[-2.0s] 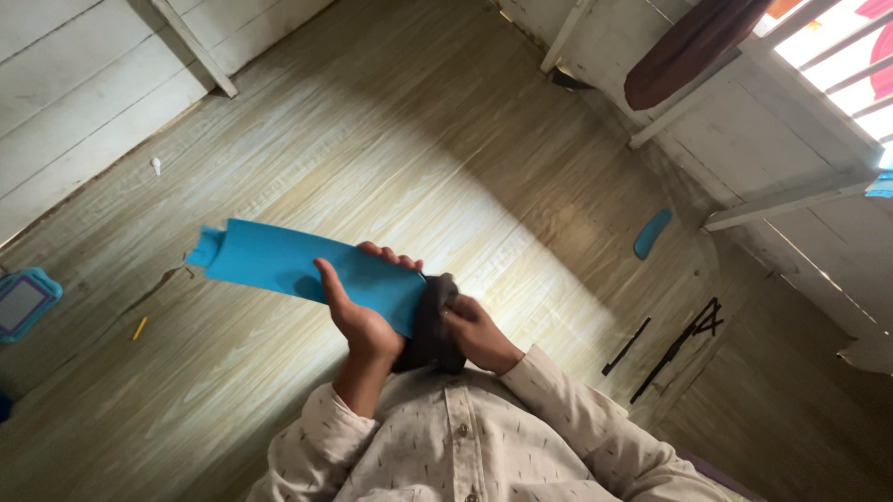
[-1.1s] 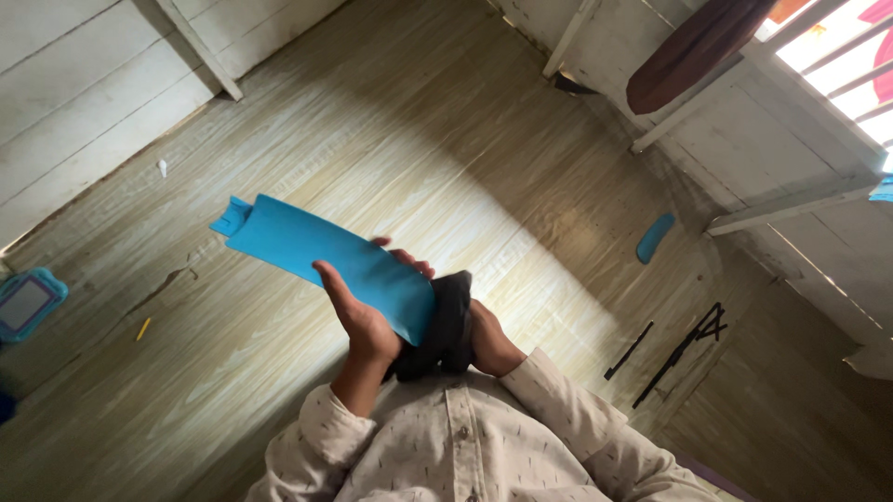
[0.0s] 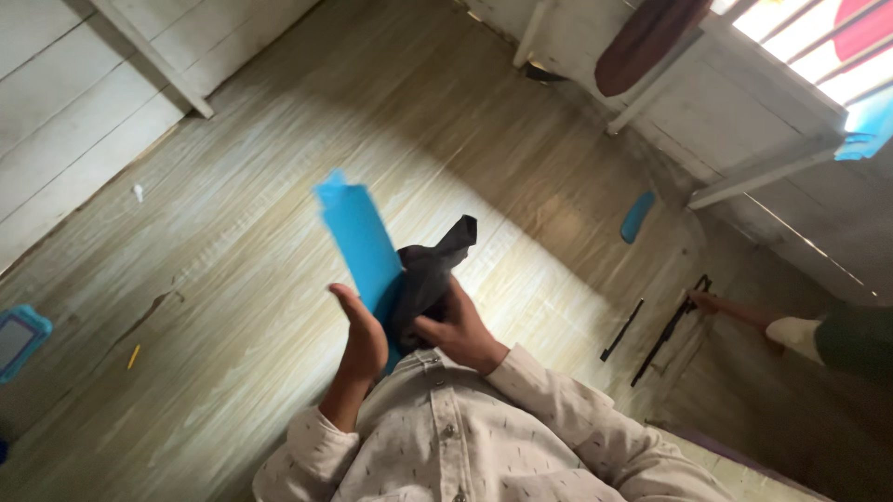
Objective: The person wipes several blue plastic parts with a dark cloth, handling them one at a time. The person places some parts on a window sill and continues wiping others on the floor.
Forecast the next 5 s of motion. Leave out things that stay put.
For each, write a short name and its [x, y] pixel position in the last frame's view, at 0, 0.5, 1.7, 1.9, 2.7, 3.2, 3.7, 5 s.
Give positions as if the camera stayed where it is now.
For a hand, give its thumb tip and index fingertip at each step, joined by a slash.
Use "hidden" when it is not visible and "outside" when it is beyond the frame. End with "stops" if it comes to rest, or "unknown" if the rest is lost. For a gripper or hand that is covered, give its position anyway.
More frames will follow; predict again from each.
blue plastic fan blade: [367, 262] [437, 271] [418, 344] [417, 350] [408, 345] [435, 314] [406, 296] [562, 254]
dark grey cloth: [426, 282] [430, 322] [469, 302] [470, 302] [455, 309] [474, 295] [488, 310] [590, 364]
left hand: [335, 287]/[390, 265] [409, 325]/[408, 286] [408, 305]/[422, 381] [409, 309]/[419, 386] [394, 310]/[406, 378] [417, 360]/[405, 343] [315, 306]/[324, 303] [588, 340]/[587, 323]
right hand: [416, 319]/[415, 274] [444, 292]/[438, 285] [477, 277]/[464, 274] [478, 272]/[465, 274] [459, 297]/[450, 316] [494, 283]/[479, 283] [510, 293]/[504, 271] [601, 357]/[599, 338]

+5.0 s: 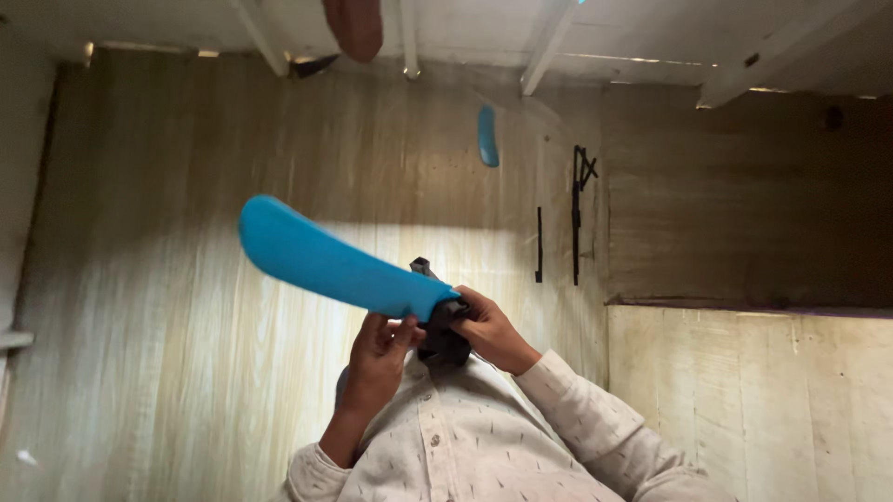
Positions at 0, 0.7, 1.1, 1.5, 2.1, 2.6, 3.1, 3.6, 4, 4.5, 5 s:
blue plastic fan blade: [342, 268] [473, 136] [520, 80] [470, 31] outside outside outside outside outside stops
dark grey cloth: [444, 332] [577, 175] [640, 89] [679, 48] outside outside outside outside outside [667, 3] outside
left hand: [414, 322]/[411, 305] [553, 123]/[553, 115] [618, 21]/[615, 3] outside outside outside outside outside outside outside outside
right hand: [448, 319]/[438, 304] [583, 169]/[575, 150] [654, 88]/[645, 75] [698, 43]/[693, 29] outside outside outside outside outside [691, 7]/[696, 2] [682, 7]/[689, 0]

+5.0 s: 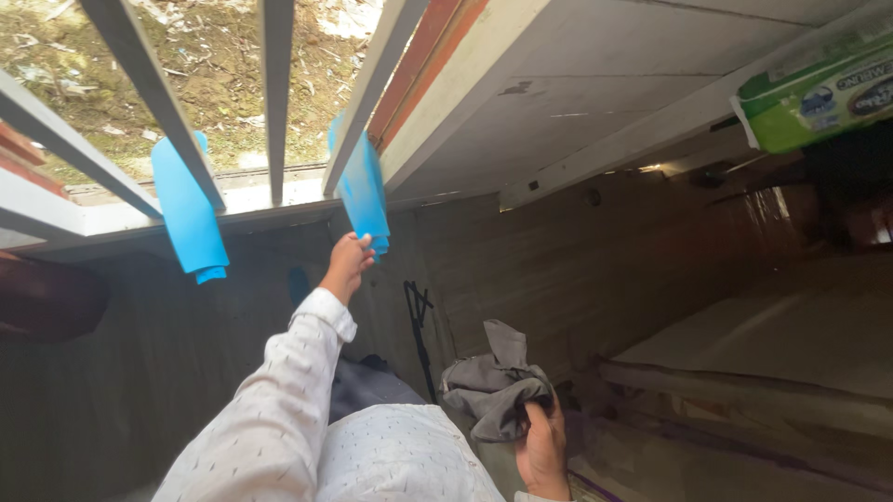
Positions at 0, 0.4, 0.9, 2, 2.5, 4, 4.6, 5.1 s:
blue plastic fan blade: [361, 185] [377, 211] [375, 266] [333, 416] outside outside outside outside
dark grey cloth: [497, 389] [490, 397] [480, 415] [426, 448] outside outside outside outside
left hand: [370, 233]/[368, 231] [365, 274]/[365, 270] [342, 336]/[344, 332] outside outside outside outside outside
right hand: [527, 402]/[531, 380] [520, 401]/[524, 377] [515, 419]/[518, 397] outside outside outside outside outside

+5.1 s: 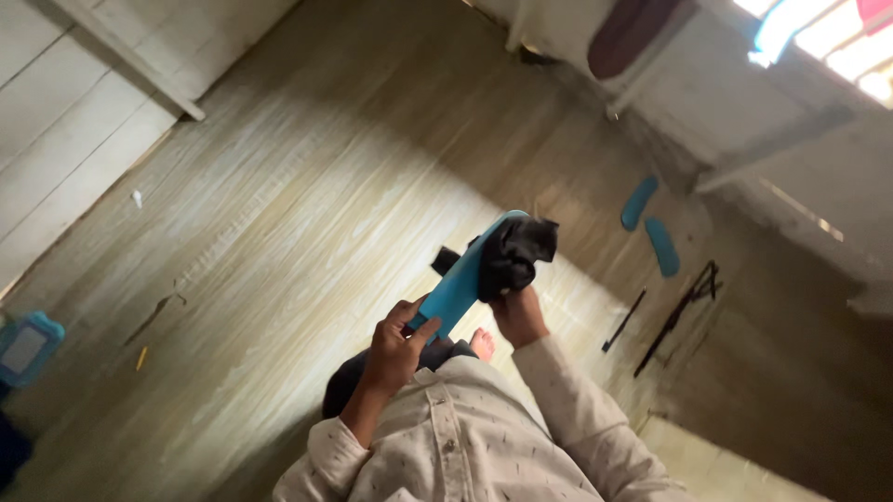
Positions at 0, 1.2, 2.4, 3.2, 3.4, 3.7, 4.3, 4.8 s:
blue plastic fan blade: [460, 282] [519, 230] [498, 281] [497, 284] [473, 270] [452, 239] [522, 270] [474, 246]
dark grey cloth: [512, 257] [473, 277] [544, 277] [573, 264] [588, 263] [557, 259] [500, 265] [519, 273]
left hand: [437, 322]/[436, 300] [451, 305]/[471, 285] [446, 321]/[441, 320] [443, 323]/[433, 323] [415, 312]/[410, 307] [413, 289]/[411, 283] [449, 307]/[461, 308] [460, 302]/[461, 291]
right hand: [506, 269]/[497, 268] [478, 293]/[472, 290] [538, 278]/[529, 269] [569, 269]/[562, 260] [616, 260]/[606, 254] [559, 267]/[551, 252] [508, 293]/[498, 275] [501, 303]/[505, 286]

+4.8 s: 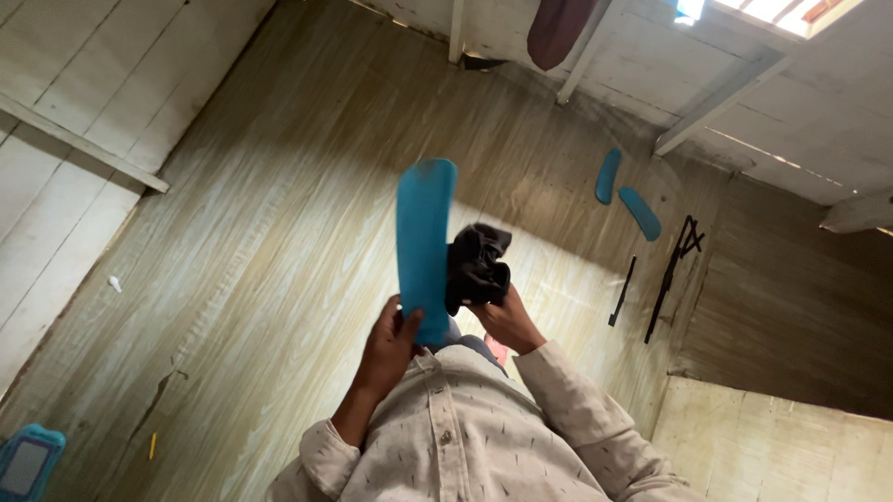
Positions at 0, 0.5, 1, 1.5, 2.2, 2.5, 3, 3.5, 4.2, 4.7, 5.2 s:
blue plastic fan blade: [424, 251] [428, 244] [462, 284] [457, 277] [474, 243] [442, 287] [460, 246] [438, 287] [460, 278] [407, 258] [455, 223]
dark grey cloth: [477, 266] [460, 289] [516, 263] [533, 257] [442, 282] [495, 238] [427, 294] [488, 244] [500, 269] [497, 273] [449, 277]
left hand: [420, 309]/[422, 298] [422, 306]/[418, 294] [427, 331]/[421, 305] [415, 306]/[416, 305] [405, 303]/[403, 298] [409, 307]/[408, 305] [399, 310]/[402, 312] [403, 304]/[405, 304] [421, 315]/[440, 310] [408, 307]/[406, 283] [431, 329]/[433, 296]
right hand: [466, 299]/[467, 282] [451, 307]/[447, 289] [514, 275]/[513, 248] [533, 255]/[527, 246] [449, 322]/[450, 281] [496, 269]/[498, 239] [433, 343]/[420, 294] [491, 264]/[495, 238] [500, 255]/[484, 250] [522, 261]/[495, 268] [431, 319]/[428, 296]

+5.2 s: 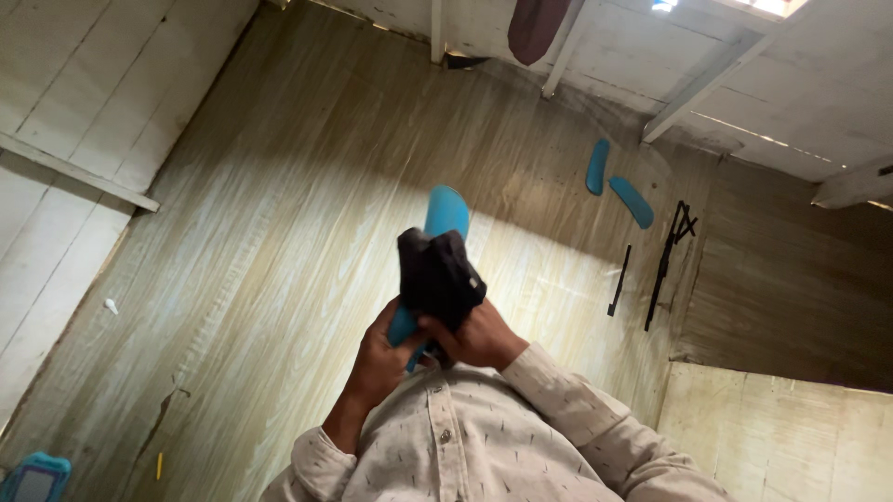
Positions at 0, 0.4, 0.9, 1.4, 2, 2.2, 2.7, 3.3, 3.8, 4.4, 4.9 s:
blue plastic fan blade: [444, 223] [448, 293] [454, 246] [454, 320] [442, 307] [398, 280] [400, 275] [392, 262] [421, 257] [438, 257] [448, 281]
dark grey cloth: [440, 278] [503, 236] [426, 286] [488, 242] [518, 268] [515, 243] [537, 259] [563, 248] [505, 256] [452, 318] [492, 287]
left hand: [424, 331]/[425, 297] [438, 348]/[438, 308] [430, 338]/[430, 313] [427, 359]/[441, 314] [406, 364]/[410, 321] [381, 344]/[376, 305] [384, 337]/[379, 299] [384, 324]/[374, 287] [412, 318]/[403, 281] [423, 322]/[427, 299] [430, 337]/[434, 314]
right hand: [423, 321]/[420, 298] [480, 245]/[480, 227] [422, 329]/[410, 298] [462, 266]/[466, 265] [553, 210]/[533, 224] [536, 228]/[530, 249] [557, 258]/[558, 252] [596, 237]/[599, 218] [509, 273]/[525, 273] [454, 300]/[441, 303] [505, 264]/[500, 277]

